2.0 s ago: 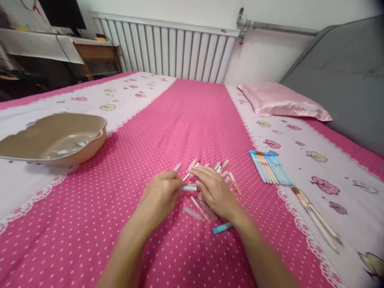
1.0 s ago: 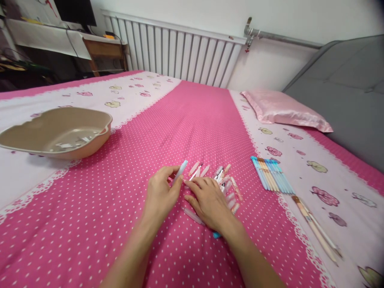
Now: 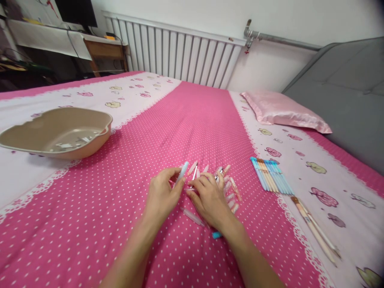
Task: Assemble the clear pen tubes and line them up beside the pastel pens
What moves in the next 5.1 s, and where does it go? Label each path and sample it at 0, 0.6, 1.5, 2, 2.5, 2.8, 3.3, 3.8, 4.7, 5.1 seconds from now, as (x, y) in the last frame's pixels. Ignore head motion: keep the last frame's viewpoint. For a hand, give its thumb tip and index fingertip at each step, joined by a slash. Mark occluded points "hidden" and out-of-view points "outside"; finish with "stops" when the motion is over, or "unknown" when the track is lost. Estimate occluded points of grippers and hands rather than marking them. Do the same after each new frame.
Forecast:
pale blue translucent pen tube: (182, 171) hidden hidden hidden (185, 183) (182, 178) (179, 169) (176, 169) (178, 172) (179, 174)
thin white pen refill: (191, 189) (206, 189) (200, 191) (197, 190) (194, 191) (193, 191) (190, 192) (192, 193) (206, 171) (210, 171)
left hand: (183, 178)/(185, 173) (176, 175)/(197, 201) (186, 177)/(186, 211) (187, 173)/(186, 191) (185, 194)/(189, 195) (180, 189)/(185, 192) (175, 179)/(182, 175) (176, 175)/(178, 162) (171, 179)/(178, 173) (172, 181)/(181, 176)
right hand: (189, 190)/(189, 189) (254, 179)/(218, 187) (236, 181)/(212, 207) (208, 176)/(204, 188) (191, 192)/(187, 180) (192, 191)/(187, 179) (189, 191)/(191, 194) (190, 191)/(192, 197) (224, 173)/(223, 169) (232, 169)/(229, 165)

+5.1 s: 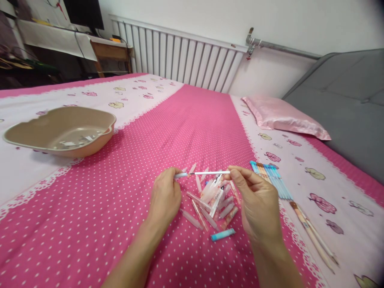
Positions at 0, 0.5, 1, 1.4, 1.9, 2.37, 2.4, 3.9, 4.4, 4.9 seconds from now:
pale blue translucent pen tube: (181, 175) (190, 179) (200, 184) (199, 180) (198, 179) (197, 179) stops
thin white pen refill: (211, 173) (213, 174) (210, 176) (209, 173) (208, 172) (206, 173) (206, 173) (204, 172) stops
left hand: (173, 181)/(182, 177) (185, 186)/(195, 177) (198, 189)/(207, 181) (195, 186)/(203, 179) (193, 185)/(201, 177) (192, 185)/(201, 177) (192, 185)/(201, 177) (191, 184)/(199, 178) stops
right hand: (233, 171)/(229, 168) (232, 169)/(228, 163) (216, 176)/(210, 165) (241, 183)/(230, 182) (228, 189)/(214, 186) (231, 186)/(216, 178) (231, 185)/(217, 178) (208, 189)/(200, 180) (215, 186)/(205, 179) (229, 238)/(225, 226)

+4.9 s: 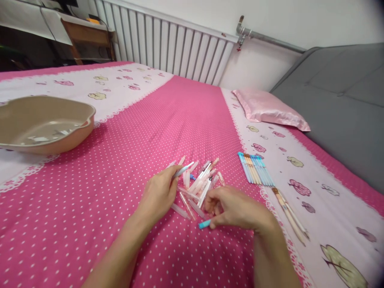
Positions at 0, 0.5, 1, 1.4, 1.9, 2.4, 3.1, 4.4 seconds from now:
pale blue translucent pen tube: (181, 171) (181, 172) (186, 176) (187, 176) (188, 176) (189, 175) (190, 177) (189, 179)
thin white pen refill: (190, 165) (190, 165) (195, 171) (195, 172) hidden hidden hidden hidden
bright blue pen barrel: (206, 223) (200, 203) (216, 162) (210, 163) (205, 166) (204, 167) (206, 171) (204, 178)
left hand: (176, 178)/(184, 170) (176, 179)/(185, 170) (181, 182)/(190, 175) (182, 182)/(192, 176) (182, 182)/(192, 175) (182, 182)/(193, 176) (184, 182)/(194, 176) (179, 184)/(192, 178)
right hand: (214, 227)/(211, 215) (205, 206)/(197, 198) (218, 158)/(223, 154) (214, 160)/(218, 156) (210, 163)/(213, 158) (206, 165)/(210, 158) (201, 175)/(205, 167) (196, 181)/(195, 179)

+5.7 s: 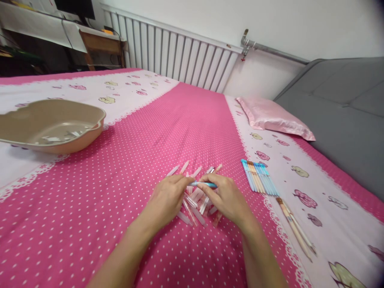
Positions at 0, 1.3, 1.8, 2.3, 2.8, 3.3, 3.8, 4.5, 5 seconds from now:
pale blue translucent pen tube: (193, 184) (193, 185) (192, 183) (193, 186) (189, 180) (180, 173) (182, 175) (182, 175) (187, 178)
bright blue pen barrel: (208, 185) (206, 186) (203, 183) (202, 186) (202, 178) (192, 164) (194, 166) (195, 166) (200, 170)
small dark blue pen topper: hidden hidden hidden hidden hidden (195, 182) (194, 184) (212, 164) (214, 163)
left hand: (184, 187)/(196, 183) (187, 186)/(197, 183) (190, 186)/(196, 179) (191, 187)/(195, 186) (186, 182)/(189, 179) (180, 178)/(181, 174) (181, 178)/(184, 175) (180, 179)/(183, 176) (183, 181)/(187, 179)
right hand: (201, 183)/(199, 188) (199, 186)/(195, 186) (199, 186)/(193, 181) (198, 187)/(193, 187) (199, 182)/(197, 171) (196, 185)/(192, 179) (194, 186)/(188, 181) (213, 166)/(211, 161) (215, 165)/(214, 160)

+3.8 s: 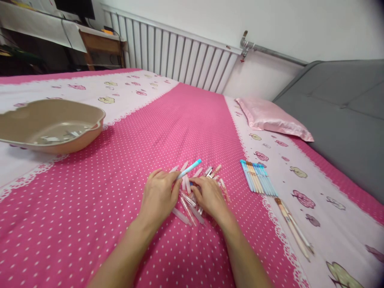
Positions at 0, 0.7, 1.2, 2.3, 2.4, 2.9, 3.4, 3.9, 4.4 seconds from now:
pale blue translucent pen tube: (181, 175) (182, 175) (186, 178) (184, 177) (183, 176) (179, 172) (255, 230) (279, 284) (277, 284)
bright blue pen barrel: (193, 166) (194, 167) (200, 170) (195, 166) (192, 163) (176, 152) (259, 201) (271, 247) (265, 253)
small dark blue pen topper: (193, 184) (211, 164) (213, 163) (203, 158) (198, 154) (174, 138) (260, 185) (269, 231) (259, 239)
left hand: (181, 179)/(183, 176) (179, 180)/(182, 177) (183, 182)/(186, 179) (184, 182)/(185, 180) (185, 181)/(186, 179) (185, 177)/(182, 170) (132, 258)/(131, 224) unknown
right hand: (194, 187)/(188, 182) (212, 167)/(210, 162) (214, 165)/(213, 161) (202, 175)/(208, 151) (201, 175)/(208, 153) (178, 191)/(182, 185) (253, 249)/(251, 233) outside outside/(280, 287)

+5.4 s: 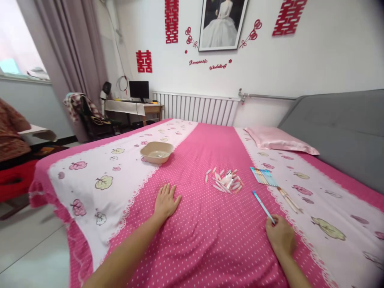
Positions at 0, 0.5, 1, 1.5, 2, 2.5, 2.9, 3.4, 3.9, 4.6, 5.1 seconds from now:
pale blue translucent pen tube: (269, 215) (268, 216) (269, 216) (269, 217) (269, 216) (268, 217) (268, 215) (268, 214) (269, 215) (270, 210) (263, 192)
bright blue pen barrel: (259, 200) (258, 200) (259, 200) (259, 201) (258, 201) (258, 200) (258, 200) (259, 199) (259, 200) (260, 196) (255, 181)
small dark blue pen topper: (254, 193) (254, 193) (255, 194) (254, 195) (254, 194) (254, 193) (254, 193) (254, 192) (254, 193) (255, 189) (252, 176)
right hand: (270, 218)/(271, 217) (270, 218)/(271, 218) (270, 218)/(271, 218) (270, 218)/(271, 219) (270, 218)/(271, 219) (270, 218)/(270, 219) (270, 217)/(270, 217) (271, 217)/(270, 217) (271, 218)/(278, 217) (275, 216)/(275, 217) (267, 197)/(266, 198)

